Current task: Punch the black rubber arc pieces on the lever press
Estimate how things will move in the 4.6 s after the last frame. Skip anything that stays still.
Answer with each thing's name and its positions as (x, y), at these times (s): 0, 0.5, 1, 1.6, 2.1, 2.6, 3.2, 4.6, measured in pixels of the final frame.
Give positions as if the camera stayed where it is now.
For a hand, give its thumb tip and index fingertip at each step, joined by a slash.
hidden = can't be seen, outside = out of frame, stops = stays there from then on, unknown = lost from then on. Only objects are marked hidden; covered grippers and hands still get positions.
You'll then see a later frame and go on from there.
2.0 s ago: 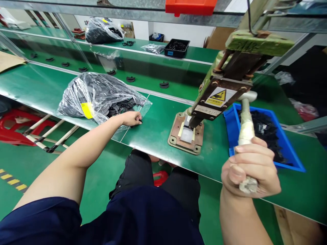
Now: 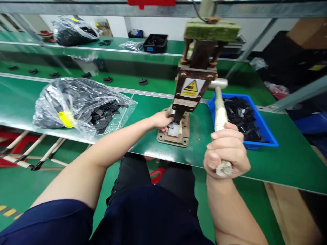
tape-wrapped press lever: (221, 117) (220, 114) (219, 115) (217, 116) (216, 117) (217, 117) (217, 116) outside
black rubber arc piece: (171, 118) (171, 121) (171, 121) (171, 121) (171, 121) (171, 121) (171, 121) (165, 145)
black rubber arc piece: hidden hidden (105, 123) (132, 113) (164, 115) (168, 117) (168, 116) (151, 140)
left hand: (180, 122)/(176, 120) (119, 121)/(117, 117) (106, 127)/(105, 123) (140, 117)/(131, 118) (171, 118)/(165, 119) (172, 119)/(167, 118) (174, 120)/(168, 119) (163, 141)/(156, 141)
right hand: (213, 153)/(214, 156) (209, 152)/(217, 154) (210, 153)/(217, 154) (212, 152)/(215, 156) (210, 153)/(214, 156) (211, 153)/(214, 156) (214, 151)/(214, 156) (161, 144)/(163, 143)

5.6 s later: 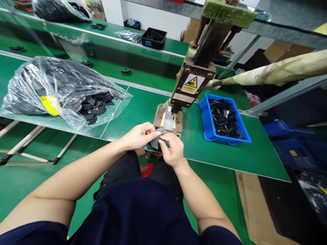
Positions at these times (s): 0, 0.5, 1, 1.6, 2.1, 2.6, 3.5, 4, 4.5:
black rubber arc piece: (156, 141) (149, 111) (154, 84) stops
black rubber arc piece: (160, 132) (148, 106) (154, 83) stops
thin black plastic clip: hidden hidden hidden hidden (233, 121) (193, 137) (171, 148) (171, 141) (170, 118)
left hand: (161, 133)/(151, 137) (151, 103)/(146, 107) (156, 92)/(154, 96) (152, 106)/(150, 111) (151, 105)/(149, 110) (164, 133)/(162, 130) (169, 156)/(174, 148) (171, 152)/(168, 146) (167, 117)/(168, 118)
right hand: (161, 143)/(160, 140) (180, 141)/(181, 135) (225, 136)/(220, 133) (226, 115)/(232, 112) (232, 118)/(235, 119) (199, 138)/(196, 136) (176, 149)/(173, 146) (174, 152)/(171, 147) outside

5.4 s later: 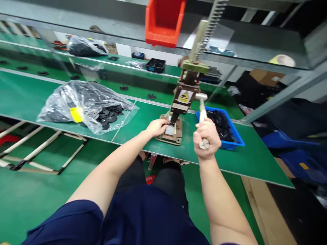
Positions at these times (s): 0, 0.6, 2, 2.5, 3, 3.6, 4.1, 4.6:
black rubber arc piece: hidden hidden (138, 119) (146, 121) (157, 120) (168, 120) (168, 120) (167, 124)
black rubber arc piece: hidden hidden (145, 121) (138, 124) stops
left hand: (167, 126)/(169, 125) (116, 112)/(116, 108) (141, 121)/(142, 121) (148, 124)/(150, 120) (160, 121)/(157, 124) (172, 121)/(167, 121) (173, 124)/(169, 122) (173, 124)/(169, 124)

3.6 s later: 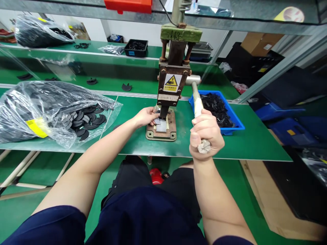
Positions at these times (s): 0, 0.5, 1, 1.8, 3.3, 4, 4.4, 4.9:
tape-wrapped press lever: (198, 106) (198, 105) (199, 106) (195, 105) (186, 105) (187, 104) (188, 102) (218, 42)
black rubber arc piece: (120, 127) (120, 127) (120, 127) (120, 127) (150, 113) (153, 112) (153, 113) (152, 116)
left hand: (163, 114)/(156, 115) (164, 117)/(160, 116) (165, 117)/(160, 118) (144, 114)/(144, 114) (156, 115)/(151, 117) (159, 117)/(153, 119) stops
right hand: (191, 132)/(195, 138) (194, 131)/(195, 137) (192, 133)/(195, 138) (191, 133)/(195, 137) (191, 131)/(194, 136) (194, 130)/(198, 138) (193, 129)/(197, 137) (232, 73)/(263, 25)

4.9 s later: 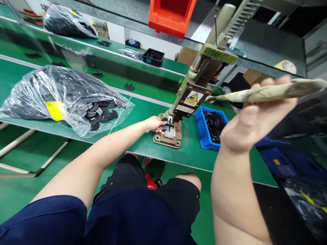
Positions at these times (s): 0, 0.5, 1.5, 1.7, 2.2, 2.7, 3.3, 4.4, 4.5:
thin black plastic clip: (171, 126) (174, 149) hidden hidden hidden hidden hidden hidden hidden
black rubber arc piece: (169, 125) (173, 151) (164, 159) (165, 159) (165, 163) (151, 134) (159, 93) stops
black rubber arc piece: (165, 122) (166, 143) (167, 153) (167, 151) (170, 154) (151, 130) (159, 92) stops
left hand: (168, 123)/(164, 125) (171, 147)/(165, 149) (167, 153)/(156, 159) (167, 153)/(157, 158) (170, 152)/(157, 156) (153, 129)/(149, 132) (154, 104)/(153, 108) (157, 118)/(153, 120) (157, 118)/(153, 120)
right hand: (254, 107)/(279, 82) (168, 150)/(169, 146) (167, 159)/(167, 155) (167, 158)/(167, 154) (167, 161)/(167, 157) (180, 148)/(182, 143) (188, 146)/(186, 145) (215, 128)/(220, 127) (216, 128)/(220, 126)

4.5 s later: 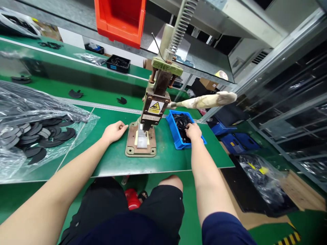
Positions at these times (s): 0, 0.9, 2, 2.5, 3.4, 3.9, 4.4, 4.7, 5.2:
tape-wrapped press lever: (204, 101) (204, 101) (195, 114) (176, 130) (172, 128) (176, 128) (178, 127) (178, 126) (173, 125)
thin black plastic clip: hidden (156, 163) (142, 133) stops
black rubber arc piece: hidden hidden hidden hidden (67, 131) (95, 129) (139, 131) stops
left hand: (127, 127)/(124, 130) (136, 162)/(136, 157) (136, 136)/(142, 134) (137, 135)/(141, 134) (75, 135)/(69, 132) (98, 130)/(94, 129) (142, 131)/(136, 132) (143, 133)/(138, 132) (121, 136)/(121, 136)
right hand: (184, 128)/(187, 125) (160, 168)/(159, 163) (211, 116)/(209, 104) (171, 151)/(174, 157) (169, 152)/(172, 158) (170, 153)/(173, 158) stops

